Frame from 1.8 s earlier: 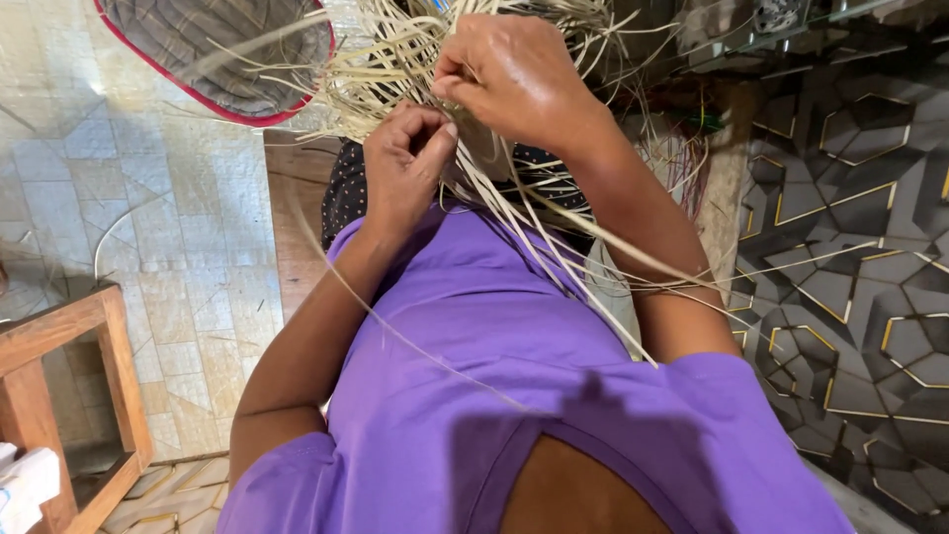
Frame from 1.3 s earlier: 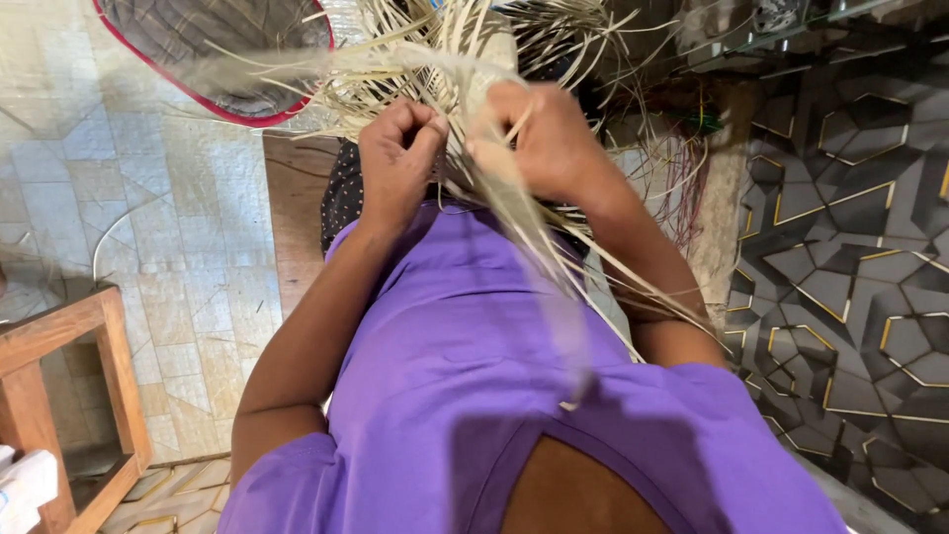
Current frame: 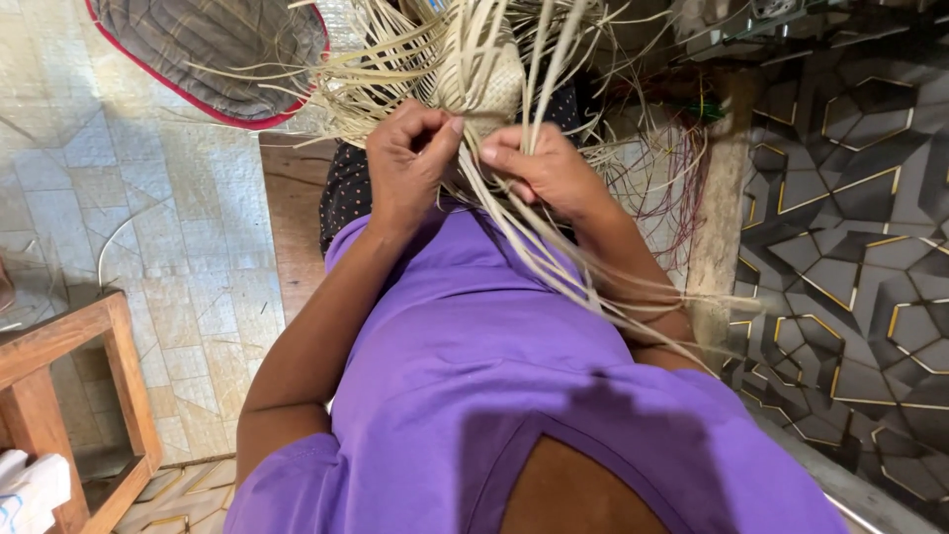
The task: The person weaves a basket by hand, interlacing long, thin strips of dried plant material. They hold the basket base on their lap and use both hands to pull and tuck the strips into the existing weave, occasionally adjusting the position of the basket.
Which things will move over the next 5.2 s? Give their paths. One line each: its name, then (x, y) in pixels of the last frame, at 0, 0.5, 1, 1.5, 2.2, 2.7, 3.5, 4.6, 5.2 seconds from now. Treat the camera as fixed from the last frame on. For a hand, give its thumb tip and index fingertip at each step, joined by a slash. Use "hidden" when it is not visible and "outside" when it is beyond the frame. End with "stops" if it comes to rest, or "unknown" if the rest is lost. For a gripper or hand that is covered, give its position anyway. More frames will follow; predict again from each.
partly woven straw basket with loose strips: (477, 82) (463, 81) (463, 82) (463, 83) (478, 84) (477, 86) (462, 83) (492, 98) (491, 91)
left hand: (461, 119)/(458, 129) (456, 126)/(443, 146) (451, 115)/(460, 114) (448, 107)/(439, 132) (460, 99)/(451, 133) (473, 106)/(462, 141) (452, 120)/(444, 139) (477, 102)/(471, 134) (475, 100)/(449, 146)
right hand: (487, 155)/(474, 153) (449, 85)/(459, 108) (458, 108)/(461, 89) (439, 68)/(454, 62) outside/(945, 250) (492, 98)/(482, 87) (465, 104)/(454, 84) (246, 362)/(245, 380) (274, 386)/(246, 377)

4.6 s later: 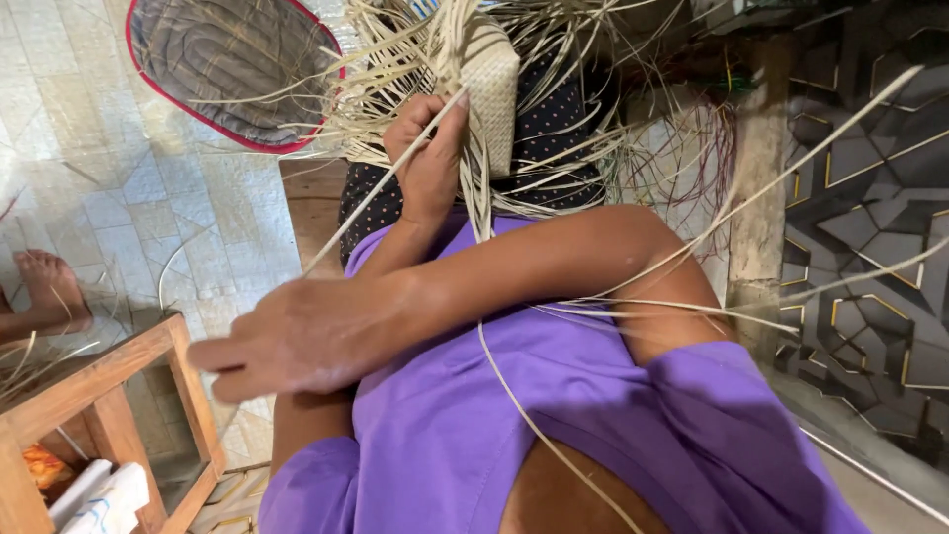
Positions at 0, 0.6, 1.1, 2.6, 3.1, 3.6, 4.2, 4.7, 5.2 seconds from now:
partly woven straw basket with loose strips: (474, 92) (472, 85) (441, 77) (461, 72) (441, 61) (445, 53) (445, 55) (428, 58) (435, 63)
left hand: (460, 97)/(458, 130) (458, 96)/(437, 144) (374, 108)/(399, 90) (439, 116)/(440, 124) (425, 111)/(422, 138) (426, 115)/(427, 127) (427, 109)/(435, 114) (420, 100)/(421, 110) (416, 100)/(419, 114)
right hand: (255, 362)/(252, 378) (281, 383)/(257, 377) (472, 46)/(476, 39) (479, 52)/(494, 60) (402, 94)/(405, 87) (428, 136)/(446, 141) (457, 137)/(481, 134) (378, 64)/(387, 84) (417, 66)/(419, 63)

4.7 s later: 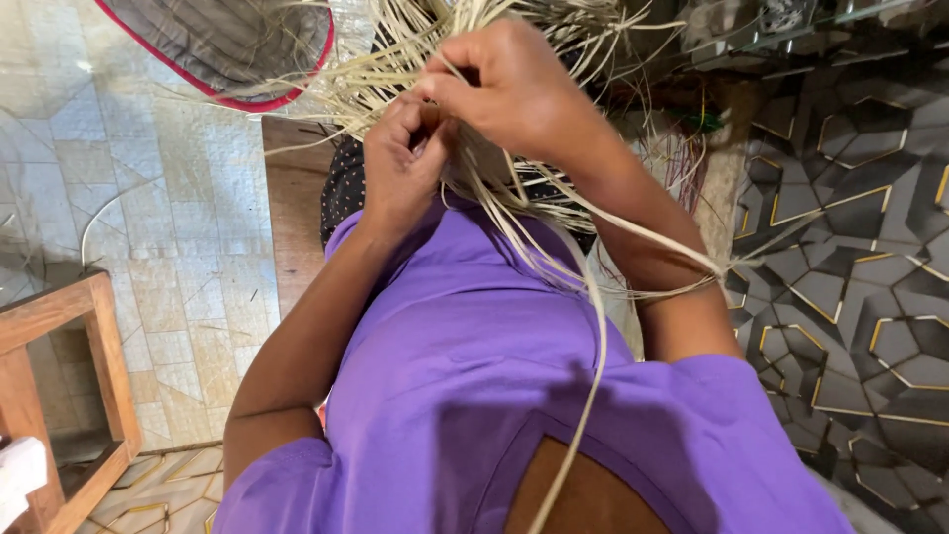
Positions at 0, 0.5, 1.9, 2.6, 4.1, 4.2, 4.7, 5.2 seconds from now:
partly woven straw basket with loose strips: (472, 86) (474, 90) (481, 88) (479, 89) (491, 85) (489, 82) (510, 70) (516, 66)
left hand: (450, 122)/(451, 133) (447, 122)/(448, 137) (470, 115)/(459, 141) (458, 107)/(454, 118) (474, 105)/(457, 137) (475, 111)/(462, 130) (506, 134)/(483, 144) (489, 100)/(482, 112)
right hand: (424, 85)/(428, 107) (456, 89)/(461, 89) (473, 93)/(492, 130) (476, 81)/(482, 84) (545, 55)/(536, 44) (530, 61)/(514, 43) (536, 49)/(538, 23) (566, 87)/(577, 41)

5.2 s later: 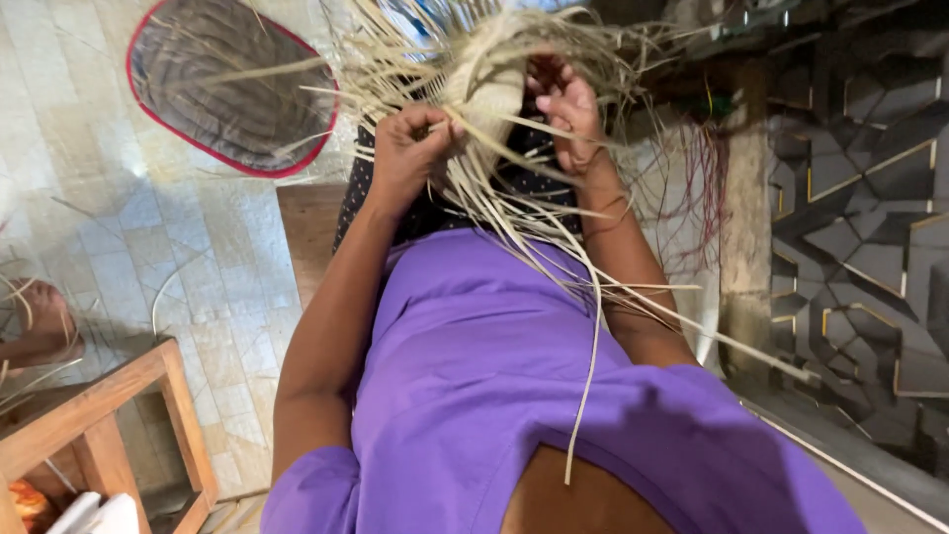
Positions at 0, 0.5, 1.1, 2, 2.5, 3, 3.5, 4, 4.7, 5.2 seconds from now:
partly woven straw basket with loose strips: (483, 89) (463, 88) (469, 78) (479, 94) (478, 93) (485, 96) (502, 85) (503, 89) (485, 73) (482, 66)
left hand: (461, 124)/(457, 136) (457, 138)/(466, 127) (465, 105)/(459, 126) (477, 119)/(468, 138) (478, 119)/(476, 139) (471, 113)/(461, 106) (458, 137)/(463, 152) (491, 115)/(496, 126) (363, 130)/(375, 145) (459, 103)/(456, 108)
right hand: (538, 98)/(539, 54) (419, 115)/(430, 114) (450, 239)/(433, 218) (479, 101)/(481, 95) (476, 99)/(476, 101) (478, 113)/(474, 99) (441, 117)/(455, 141) (335, 302)/(351, 310) (470, 124)/(497, 159) (464, 136)/(505, 161)

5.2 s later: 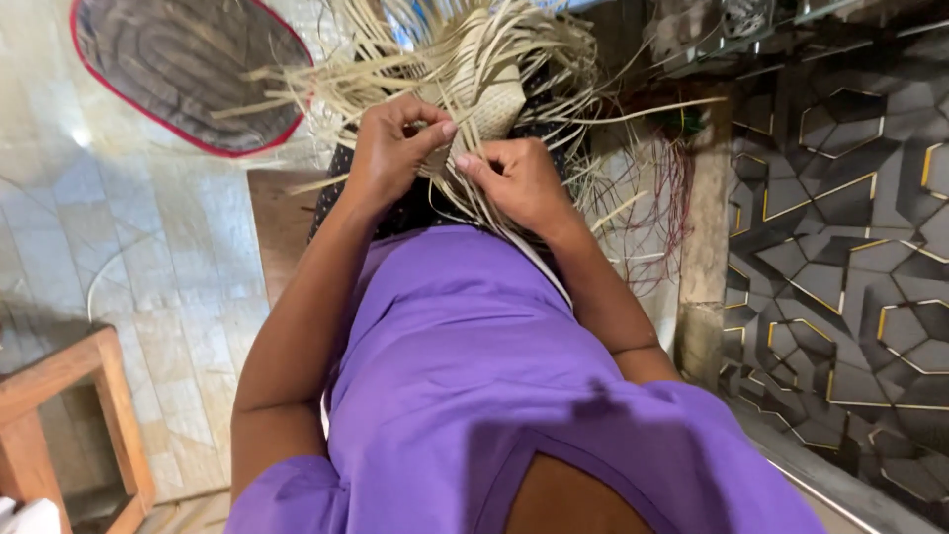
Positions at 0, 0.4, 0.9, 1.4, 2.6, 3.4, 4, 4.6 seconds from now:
partly woven straw basket with loose strips: (480, 89) (471, 98) (466, 92) (453, 95) (457, 88) (448, 90) (448, 87) (464, 89)
left hand: (454, 124)/(451, 129) (452, 133)/(450, 135) (446, 132)/(453, 134) (429, 139)/(429, 157) (440, 131)/(445, 142) (434, 126)/(433, 137) (431, 115)/(429, 145) (447, 120)/(440, 141)
right hand: (457, 157)/(497, 185) (460, 142)/(483, 183) (458, 141)/(482, 178) (428, 115)/(439, 119) (468, 161)/(473, 166) (426, 87)/(439, 87) (458, 119)/(484, 140) (477, 150)/(477, 146)

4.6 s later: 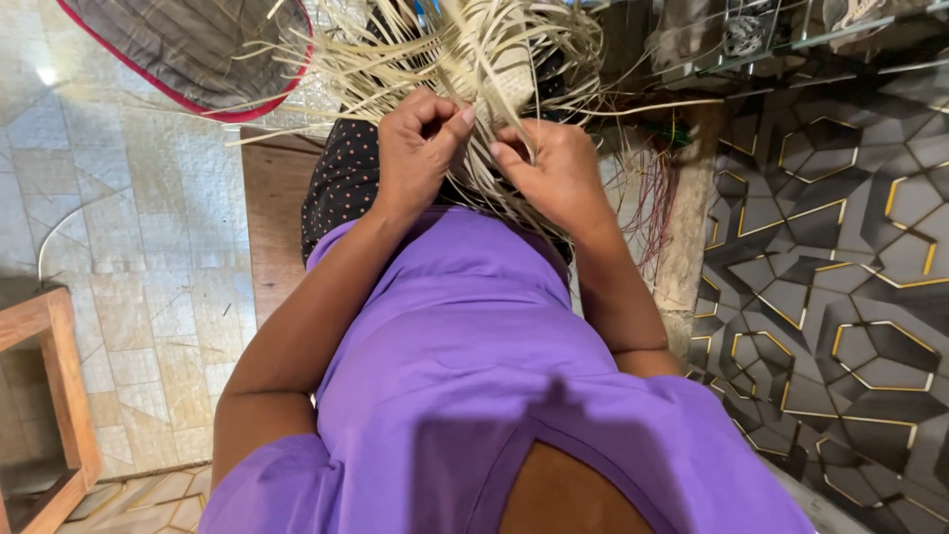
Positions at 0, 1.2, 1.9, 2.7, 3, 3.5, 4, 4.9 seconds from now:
left hand: (468, 111)/(460, 132) (458, 106)/(449, 125) (455, 93)/(455, 125) (470, 92)/(459, 115) (470, 99)/(442, 95) outside (440, 94)/(435, 104) (459, 108)/(449, 112)
right hand: (495, 146)/(495, 141) (469, 104)/(464, 87) (493, 108)/(488, 117) (893, 463)/(895, 466) (544, 132)/(534, 143) (476, 172)/(486, 188) (472, 164)/(485, 181) (498, 97)/(480, 92)

